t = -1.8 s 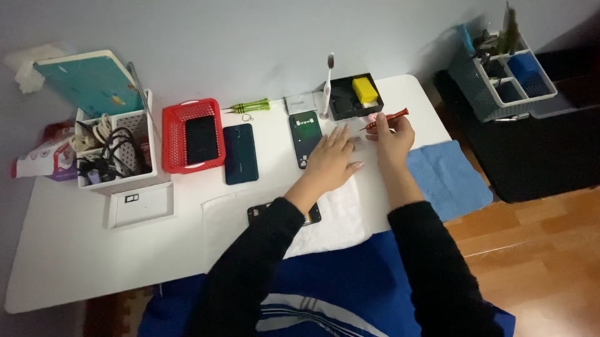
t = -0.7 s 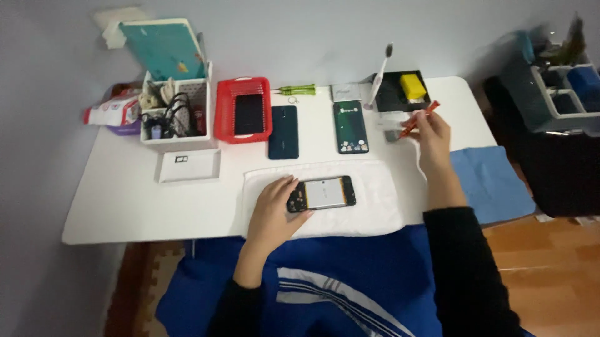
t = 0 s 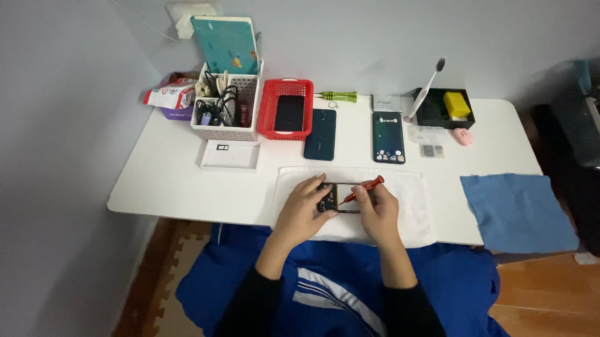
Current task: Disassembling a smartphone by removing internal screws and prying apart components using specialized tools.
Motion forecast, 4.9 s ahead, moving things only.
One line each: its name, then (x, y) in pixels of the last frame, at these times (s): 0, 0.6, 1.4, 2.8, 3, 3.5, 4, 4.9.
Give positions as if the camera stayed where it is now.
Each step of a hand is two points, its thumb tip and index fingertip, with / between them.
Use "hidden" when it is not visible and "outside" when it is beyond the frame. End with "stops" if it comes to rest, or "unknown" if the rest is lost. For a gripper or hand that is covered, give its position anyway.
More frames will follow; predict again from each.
red precision screwdriver: (362, 190) (358, 192) (346, 184) stops
left hand: (336, 212)/(331, 185) (336, 210)/(334, 184) (340, 196)/(342, 187) (350, 185)/(350, 172) (348, 183)/(348, 169) (343, 177)/(344, 169) stops
right hand: (359, 187)/(358, 188) (352, 188)/(352, 191) (330, 193)/(336, 173) (328, 207)/(336, 187) (337, 201)/(340, 187) (336, 199)/(338, 179) (334, 203)/(338, 176) (337, 199)/(338, 172)

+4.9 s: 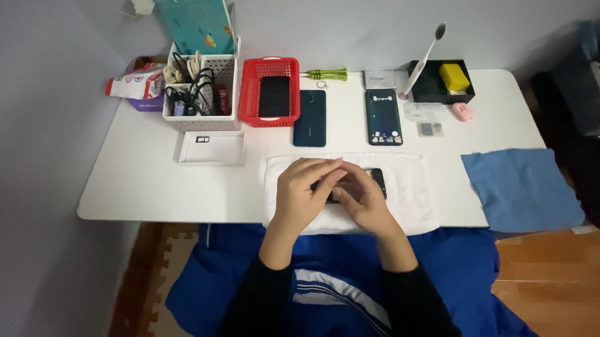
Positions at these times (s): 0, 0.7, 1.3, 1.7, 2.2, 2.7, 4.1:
left hand: (340, 169)/(342, 158) (341, 170)/(342, 160) (338, 169)/(339, 158) (343, 178)/(320, 129) (325, 206)/(324, 179) (325, 200)/(324, 185) (324, 205)/(328, 176)
right hand: (331, 191)/(330, 162) (328, 195)/(332, 165) (325, 195)/(331, 164) (330, 190)/(331, 184) (333, 185)/(333, 180) (331, 186)/(328, 182) (339, 183)/(338, 179)

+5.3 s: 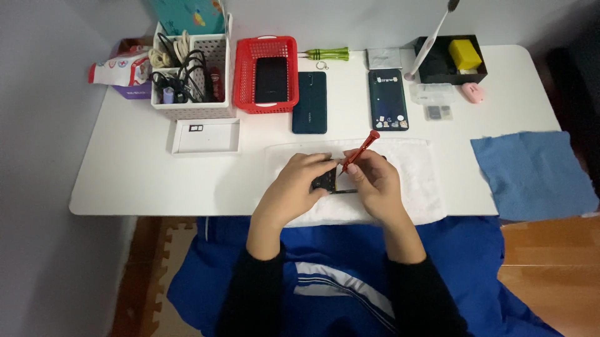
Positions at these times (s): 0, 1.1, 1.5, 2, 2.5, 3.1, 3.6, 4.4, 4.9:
red precision screwdriver: (359, 153) (354, 155) (349, 158) (341, 164) (337, 170) (315, 161) (314, 162) (314, 156) (352, 193)
black plastic motherboard cover: (325, 179) (325, 179) (325, 179) (325, 179) (325, 179) (325, 179) (325, 179) (348, 161) (373, 170)
left hand: (325, 192)/(335, 160) (324, 193)/(331, 169) (323, 194)/(331, 167) (329, 185)/(337, 148) (342, 166)/(343, 162) (332, 155)/(324, 150) (331, 157)/(322, 151) (342, 167)/(326, 163) (356, 175)/(352, 184)
right hand: (347, 166)/(346, 158) (340, 171)/(342, 164) (338, 174)/(340, 171) (334, 176)/(333, 175) (368, 163)/(366, 149) (320, 201)/(330, 169) (319, 198)/(331, 162) (338, 190)/(359, 143) (379, 161)/(353, 150)

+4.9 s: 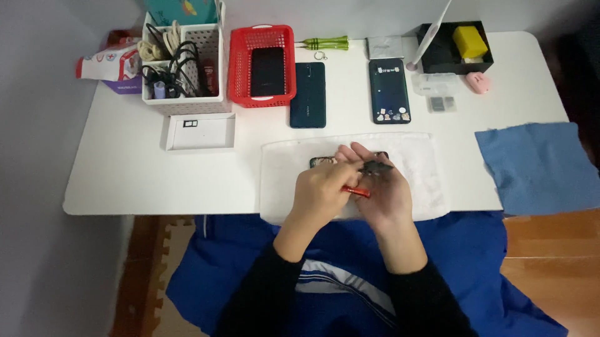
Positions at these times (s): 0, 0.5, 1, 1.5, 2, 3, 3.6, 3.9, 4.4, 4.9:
red precision screwdriver: (352, 190) (321, 167) (326, 170) (333, 172) (330, 171) (324, 169) (325, 170) (326, 171) (315, 164) (276, 158)
black plastic motherboard cover: (374, 168) (340, 140) (345, 145) (357, 152) (354, 150) (350, 143) (350, 142) (351, 144) (338, 139) (294, 156)
left hand: (356, 172)/(352, 181) (338, 160)/(325, 159) (339, 169)/(329, 158) (343, 171)/(335, 164) (342, 170)/(334, 162) (341, 159)/(328, 160) (341, 157)/(328, 162) (342, 158)/(329, 163) (329, 151)/(321, 142) (286, 158)/(280, 150)
right hand: (380, 156)/(353, 145) (411, 152)/(414, 118) (437, 165)/(443, 134) (418, 171)/(420, 166) (454, 97)/(454, 97) (447, 77)/(448, 82) (446, 91)/(443, 89) (443, 90)/(440, 89) (454, 80)/(453, 76) (440, 91)/(442, 90)

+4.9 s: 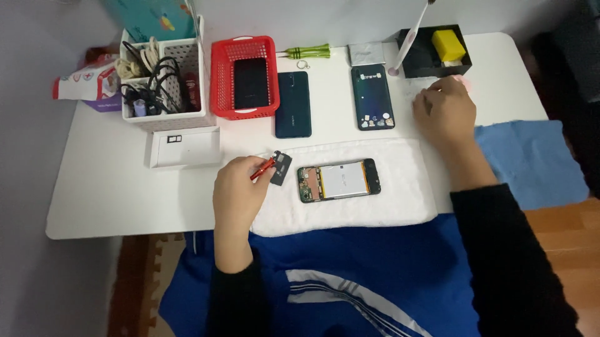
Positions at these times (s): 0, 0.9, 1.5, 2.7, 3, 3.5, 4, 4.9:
red precision screwdriver: (262, 169) (274, 172) (289, 167) (445, 185) (427, 182) (421, 187) (413, 188) (411, 185)
left hand: (271, 170)/(265, 162) (285, 171)/(279, 157) (295, 170)/(297, 159) (379, 201)/(369, 157) (379, 193)/(375, 154) stops
right hand: (421, 95)/(424, 94) (429, 104)/(424, 100) (445, 84)/(435, 77) (437, 179)/(414, 168) (448, 181)/(421, 155) (432, 167)/(397, 174) (412, 168)/(391, 179) (407, 166)/(388, 179)

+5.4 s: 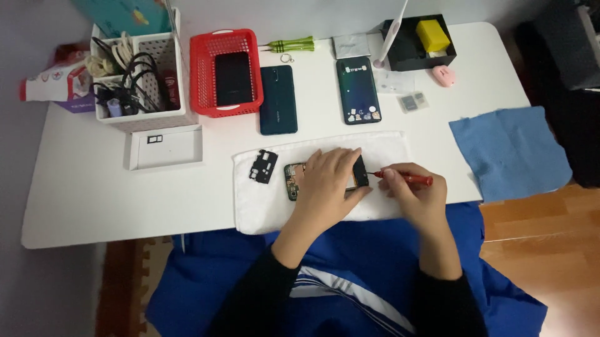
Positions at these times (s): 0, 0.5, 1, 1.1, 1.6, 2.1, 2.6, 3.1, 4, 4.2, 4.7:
red precision screwdriver: (401, 178) (398, 192) (407, 204) (408, 206) (406, 206) (405, 208) (396, 215) (386, 218) (391, 213) (385, 222) (386, 224)
left hand: (367, 186)/(361, 148) (367, 188)/(359, 146) (362, 191)/(362, 148) (361, 191)/(362, 147) (359, 191)/(365, 148) stops
right hand: (385, 171)/(383, 172) (382, 181)/(378, 179) (397, 194)/(391, 192) (395, 195)/(389, 195) (392, 194)/(386, 196) (389, 195)/(385, 198) (386, 209)/(379, 205) (371, 206)/(371, 200) (379, 200)/(369, 194) (368, 211)/(363, 202) (371, 212)/(368, 201)

